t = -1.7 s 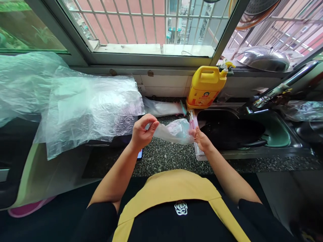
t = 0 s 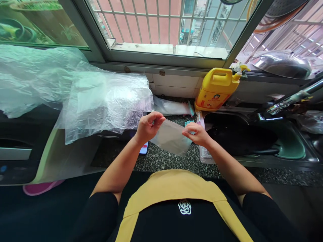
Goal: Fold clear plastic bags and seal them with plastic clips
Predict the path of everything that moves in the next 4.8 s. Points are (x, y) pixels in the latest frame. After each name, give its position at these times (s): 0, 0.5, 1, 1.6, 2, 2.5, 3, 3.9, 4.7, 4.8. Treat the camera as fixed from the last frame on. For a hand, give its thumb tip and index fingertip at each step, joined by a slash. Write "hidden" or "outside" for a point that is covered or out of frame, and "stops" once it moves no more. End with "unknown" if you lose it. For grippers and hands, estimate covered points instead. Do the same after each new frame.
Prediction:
small clear plastic bag: (171, 137) (172, 136) (173, 138) (185, 127) (182, 124) (180, 126) (182, 132) (184, 131) (180, 125) (180, 125)
left hand: (166, 118)/(163, 122) (166, 118)/(163, 122) (175, 119)/(174, 118) (167, 119)/(168, 120) (168, 116)/(170, 119) (174, 121)/(167, 108) (160, 135)/(156, 130) (178, 120)/(178, 122) (174, 114)/(173, 116) (176, 114)/(174, 117)
right hand: (180, 133)/(183, 136) (190, 136)/(190, 140) (176, 129)/(178, 132) (195, 119)/(195, 121) (193, 118)/(193, 116) (187, 121)/(190, 125) (189, 131)/(195, 136) (188, 130)/(189, 131) (182, 134)/(186, 130) (183, 131)/(186, 129)

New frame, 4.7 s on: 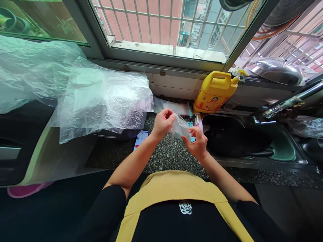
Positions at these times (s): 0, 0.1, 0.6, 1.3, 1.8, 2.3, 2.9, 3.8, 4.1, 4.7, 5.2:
small clear plastic bag: (180, 126) (181, 126) (180, 124) (178, 125) (180, 125) (178, 131) (178, 139) (175, 134) (176, 135) (171, 134) (174, 141)
left hand: (175, 115)/(173, 117) (176, 115)/(174, 118) (163, 130)/(169, 120) (174, 123)/(174, 126) (176, 124)/(178, 127) (175, 122)/(175, 126) (183, 123)/(181, 126) (174, 120)/(173, 124) (178, 122)/(175, 126) (171, 120)/(169, 123) (182, 128)/(179, 131)
right hand: (182, 136)/(186, 132) (183, 132)/(186, 131) (190, 120)/(191, 125) (181, 128)/(182, 129) (178, 130)/(177, 127) (185, 125)/(187, 116) (181, 126)/(184, 126) (189, 131)/(187, 134) (177, 137)/(178, 133) (178, 143)/(179, 147) (178, 133)/(179, 131)

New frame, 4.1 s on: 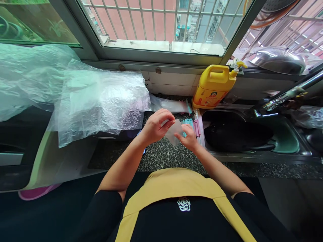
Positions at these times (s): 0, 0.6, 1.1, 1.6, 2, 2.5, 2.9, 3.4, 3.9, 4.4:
small clear plastic bag: (174, 132) (170, 132) (172, 139) (174, 136) (175, 133) (179, 132) (175, 135) (176, 137) (176, 138) (171, 135)
left hand: (175, 120)/(172, 124) (167, 118)/(165, 122) (179, 126)/(177, 129) (174, 125)/(170, 128) (177, 135)/(175, 123) (175, 143)/(172, 145) (173, 133)/(173, 128) (178, 132)/(177, 134) (176, 134)/(176, 136) (169, 131)/(168, 133)
right hand: (175, 134)/(177, 130) (177, 140)/(179, 145) (176, 131)/(177, 128) (180, 128)/(181, 127) (180, 123)/(182, 126) (184, 122)/(186, 125) (180, 126)/(182, 128) (176, 129)/(178, 132) (175, 130)/(177, 134) (174, 131)/(176, 128)

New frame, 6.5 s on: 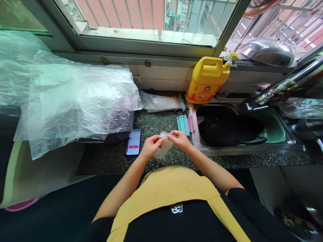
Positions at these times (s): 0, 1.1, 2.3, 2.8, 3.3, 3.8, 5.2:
small clear plastic bag: (164, 145) (160, 141) (163, 136) (163, 140) (166, 143) (164, 147) (162, 142)
long pink sealing clip: (193, 121) (193, 119) (182, 118) (169, 128) (168, 133) (170, 128) (167, 135)
left hand: (166, 139)/(164, 142) (157, 135)/(158, 138) (161, 129)/(160, 132) (166, 131)/(165, 133) (167, 135)/(169, 134) (166, 140)/(170, 135) (163, 133)/(164, 137)
right hand: (167, 136)/(168, 139) (192, 123)/(194, 125) (183, 122)/(182, 123) (174, 132)/(174, 133) (173, 136)/(174, 137) (173, 132)/(173, 133) (174, 137)/(171, 137)

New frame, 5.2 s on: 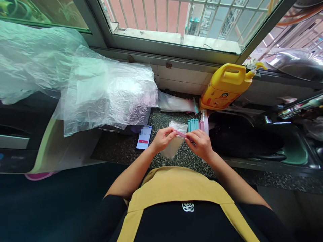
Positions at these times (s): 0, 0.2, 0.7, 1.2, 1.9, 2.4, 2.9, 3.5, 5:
small clear plastic bag: (174, 141) (173, 142) (173, 145) (173, 148) (173, 149) (173, 149) (175, 151) (172, 150) (168, 144)
long pink sealing clip: (181, 134) (180, 136) (181, 138) (181, 139) (181, 140) (181, 140) (182, 141) (178, 140) (195, 140)
left hand: (177, 132)/(177, 137) (177, 130)/(175, 138) (178, 132)/(175, 141) (178, 134)/(177, 142) (178, 134)/(176, 141) (177, 135)/(176, 141) (178, 136)/(177, 141) (174, 134)/(173, 139) (166, 125)/(166, 132)
right hand: (186, 138)/(183, 137) (185, 140)/(182, 139) (185, 141)/(184, 140) (185, 142)/(185, 142) (185, 142)/(186, 143) (185, 143)/(185, 144) (186, 144)/(186, 145) (183, 143)/(183, 142) (203, 144)/(203, 142)

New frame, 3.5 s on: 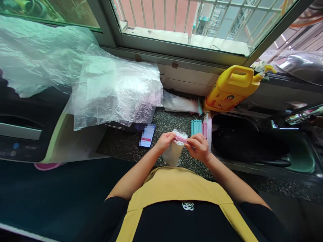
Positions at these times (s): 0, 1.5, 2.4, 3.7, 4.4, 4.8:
small clear plastic bag: (174, 149) (170, 144) (169, 142) (180, 142) (178, 141) (178, 142)
long pink sealing clip: (181, 140) (197, 141) (198, 149) (195, 145) (195, 150) (194, 151)
left hand: (177, 134)/(176, 139) (169, 124)/(169, 132) (175, 129)/(173, 135) (178, 142)/(181, 145) (173, 142)/(177, 145) (174, 143)/(178, 145)
right hand: (185, 143)/(186, 142) (205, 145)/(206, 143) (192, 139)/(191, 143) (187, 139)/(189, 142) (184, 146)/(186, 148) (183, 144)/(188, 149)

